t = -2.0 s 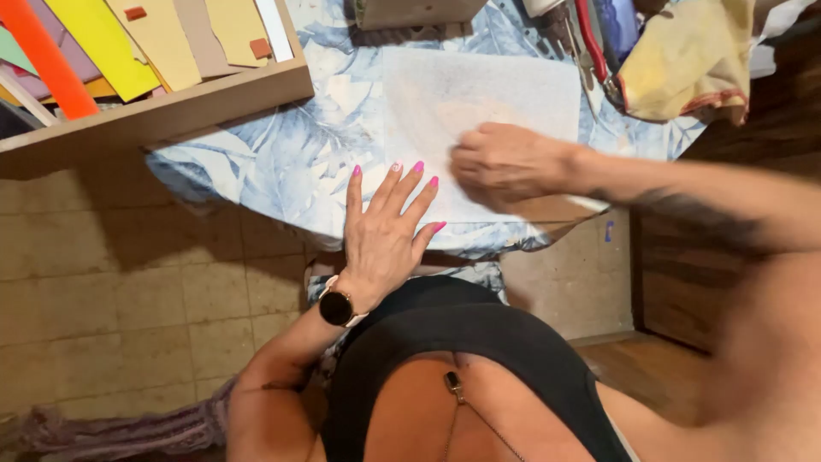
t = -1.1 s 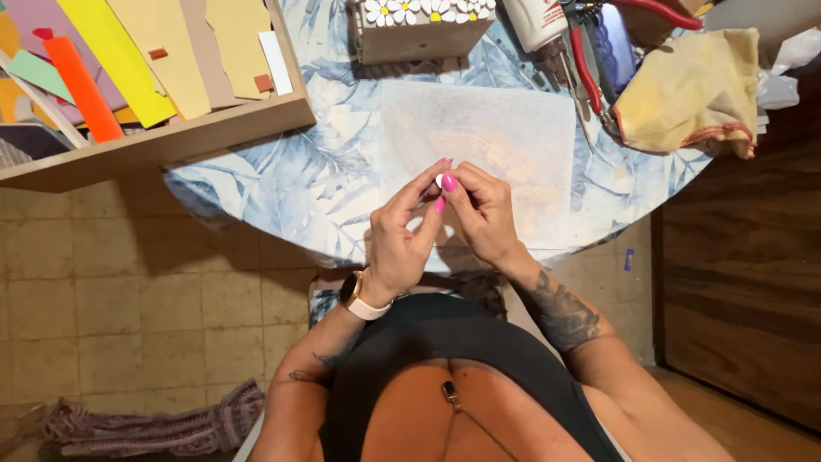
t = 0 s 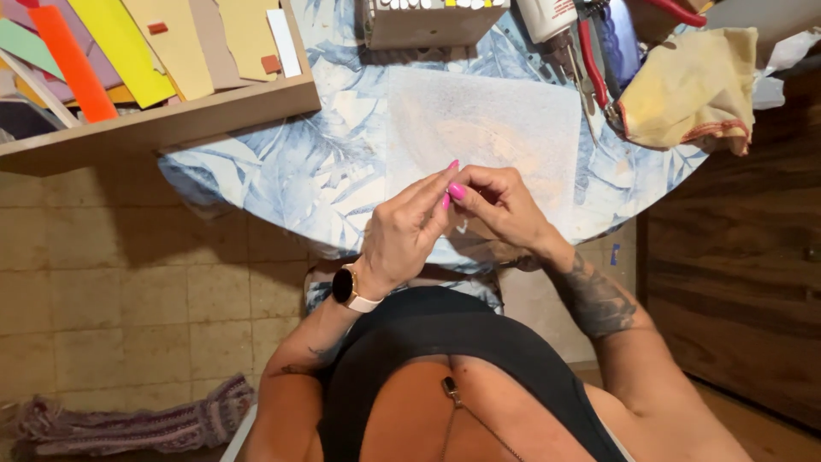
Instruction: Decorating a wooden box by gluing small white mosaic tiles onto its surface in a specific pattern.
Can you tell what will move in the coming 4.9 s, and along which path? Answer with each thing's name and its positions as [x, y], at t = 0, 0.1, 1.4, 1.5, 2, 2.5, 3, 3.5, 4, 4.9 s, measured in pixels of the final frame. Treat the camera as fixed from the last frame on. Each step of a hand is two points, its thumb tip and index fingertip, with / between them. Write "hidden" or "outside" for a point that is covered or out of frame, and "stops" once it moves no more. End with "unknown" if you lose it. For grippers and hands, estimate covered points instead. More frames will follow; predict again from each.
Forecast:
small white petal tile: hidden hidden hidden hidden [475, 168] [472, 172] [470, 176] [467, 179] stops
left hand: [447, 199]/[459, 167] [444, 209]/[437, 169] [440, 237]/[432, 197] [445, 240]/[434, 198] [463, 188]/[476, 159] [451, 217]/[451, 190] [444, 226]/[440, 198] [462, 195]/[468, 167] [460, 190]/[466, 161] [453, 187]/[463, 159]
right hand: [449, 189]/[449, 205] [456, 178]/[458, 192] [519, 177]/[518, 173] [548, 171]/[547, 171] [484, 165]/[478, 182] [441, 158]/[455, 155] [562, 183]/[563, 180] [472, 176]/[473, 192] [471, 171]/[472, 188] [479, 179]/[473, 197]

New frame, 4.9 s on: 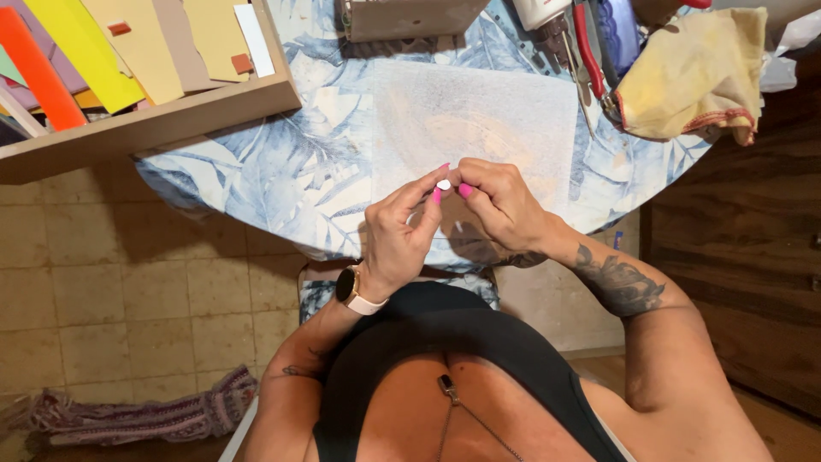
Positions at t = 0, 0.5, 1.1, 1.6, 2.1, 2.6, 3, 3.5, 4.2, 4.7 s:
small white petal tile: [444, 185] [444, 184] [445, 183] [449, 175] [468, 133] [492, 83] [486, 70] [460, 38] [447, 33] [444, 35]
white glue bottle with red lettering: [541, 12] [541, 12] [541, 12] [541, 12] [541, 12] [541, 12] outside outside outside outside
left hand: [435, 193]/[445, 164] [436, 195]/[446, 162] [445, 200]/[450, 161] [442, 196]/[443, 153] [461, 158]/[471, 165] [499, 96]/[493, 84] [491, 83]/[479, 62] [472, 54]/[453, 30] [453, 43]/[439, 26] [449, 44]/[433, 30]
right hand: [463, 183]/[458, 202] [463, 184]/[454, 203] [451, 181]/[456, 210] [451, 175]/[438, 179] [470, 157]/[460, 138] outside outside outside outside outside

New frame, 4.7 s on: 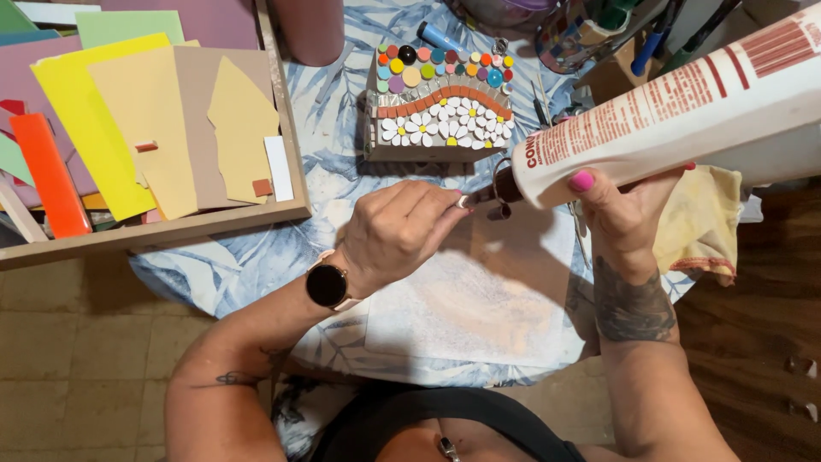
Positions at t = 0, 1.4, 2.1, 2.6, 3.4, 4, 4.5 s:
small white petal tile: [462, 201] [490, 240] [474, 217] [463, 189] [444, 143] [437, 133] [434, 133]
white glue bottle with red lettering: [667, 113] [543, 112] [530, 77] stops
left hand: [465, 207]/[452, 197] [491, 248]/[484, 245] [469, 212]/[466, 224] [466, 200]/[459, 221] [432, 176]/[444, 171] [429, 185]/[437, 166] [428, 187]/[435, 169]
right hand: [580, 170]/[651, 93] [533, 147]/[564, 100] [534, 126]/[540, 111] [480, 206]/[482, 202] [458, 145]/[455, 141] [443, 140]/[442, 135] [444, 140]/[441, 136]

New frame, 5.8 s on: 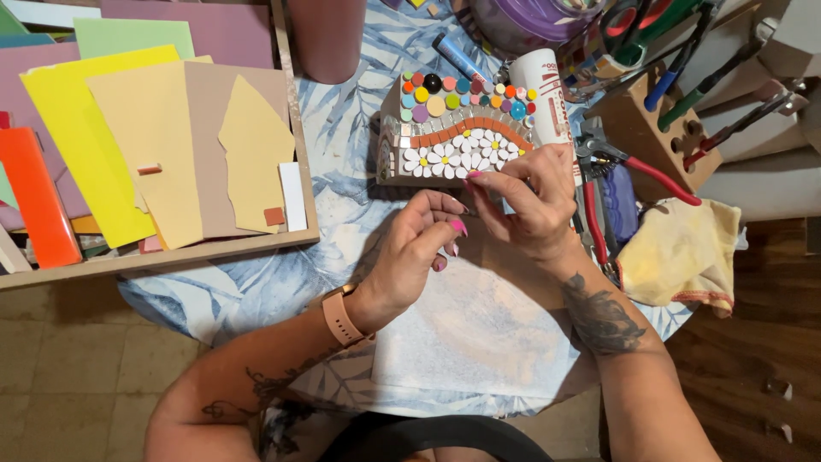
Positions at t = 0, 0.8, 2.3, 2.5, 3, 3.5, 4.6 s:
left hand: [455, 226]/[459, 210] [454, 226]/[459, 212] [455, 226]/[458, 211] [453, 226]/[457, 210] [452, 225]/[455, 208] [461, 255]/[470, 213] [424, 208]/[446, 167]
right hand: [475, 178]/[477, 179] [474, 179]/[475, 175] [463, 186]/[479, 173] [466, 191]/[470, 181] [470, 187]/[472, 179] [512, 193]/[503, 167] [472, 185]/[478, 172]

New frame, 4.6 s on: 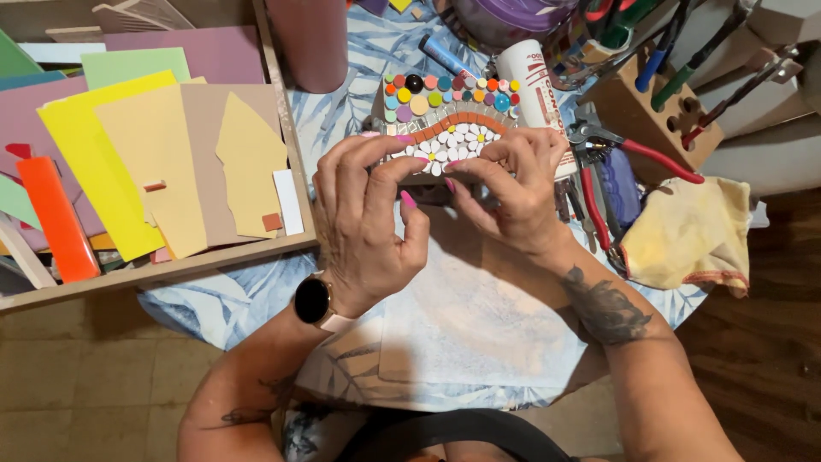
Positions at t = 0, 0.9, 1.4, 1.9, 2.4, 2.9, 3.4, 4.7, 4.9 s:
small white petal tile: hidden hidden hidden hidden [499, 176] [487, 306] [476, 355] hidden hidden
left hand: [400, 201]/[415, 159] [403, 202]/[418, 165] [402, 203]/[415, 164] [404, 203]/[418, 164] [418, 217]/[434, 177] [475, 324]/[495, 307] [470, 369]/[482, 360] [466, 438]/[463, 373] [466, 439]/[462, 370]
right hand: [453, 177]/[457, 164] [451, 174]/[454, 161] [482, 184]/[491, 158] [474, 169]/[484, 159] [499, 177]/[516, 164] [479, 311]/[508, 275] [494, 339]/[472, 351] [429, 272]/[441, 273] [512, 372]/[517, 368]

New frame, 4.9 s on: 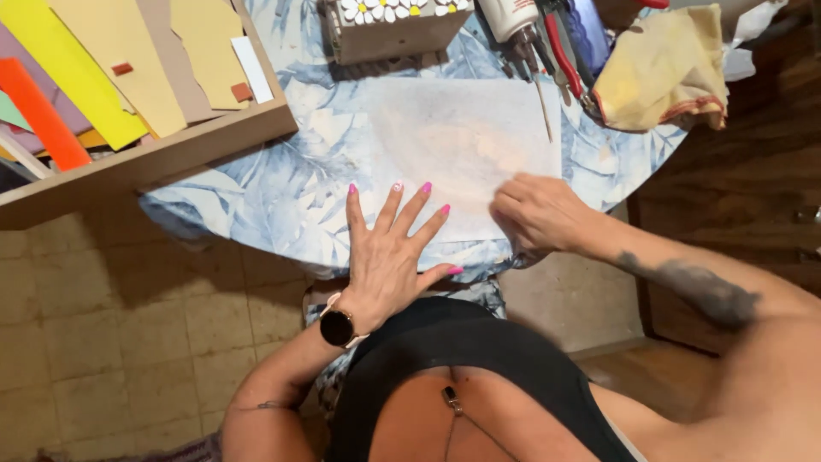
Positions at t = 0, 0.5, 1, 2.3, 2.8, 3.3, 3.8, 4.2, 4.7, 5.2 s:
small white petal tile: hidden [481, 201] [465, 195] hidden hidden hidden [455, 140] [458, 140] [456, 152] hidden
left hand: [459, 268]/[447, 210] [469, 217]/[467, 186] [467, 209]/[464, 184] [466, 271]/[451, 209] [465, 270]/[452, 210] [464, 273]/[451, 208] [447, 170]/[456, 120] [453, 157]/[454, 136] [450, 174]/[455, 157] [438, 223]/[429, 187]
right hand: [497, 215]/[503, 213] [487, 191]/[484, 214] [472, 192]/[475, 226] [491, 206]/[506, 207] [467, 192]/[467, 192] [495, 206]/[492, 192] [466, 143]/[470, 158] [476, 126]/[471, 156] [463, 143]/[463, 171] [475, 192]/[486, 190]

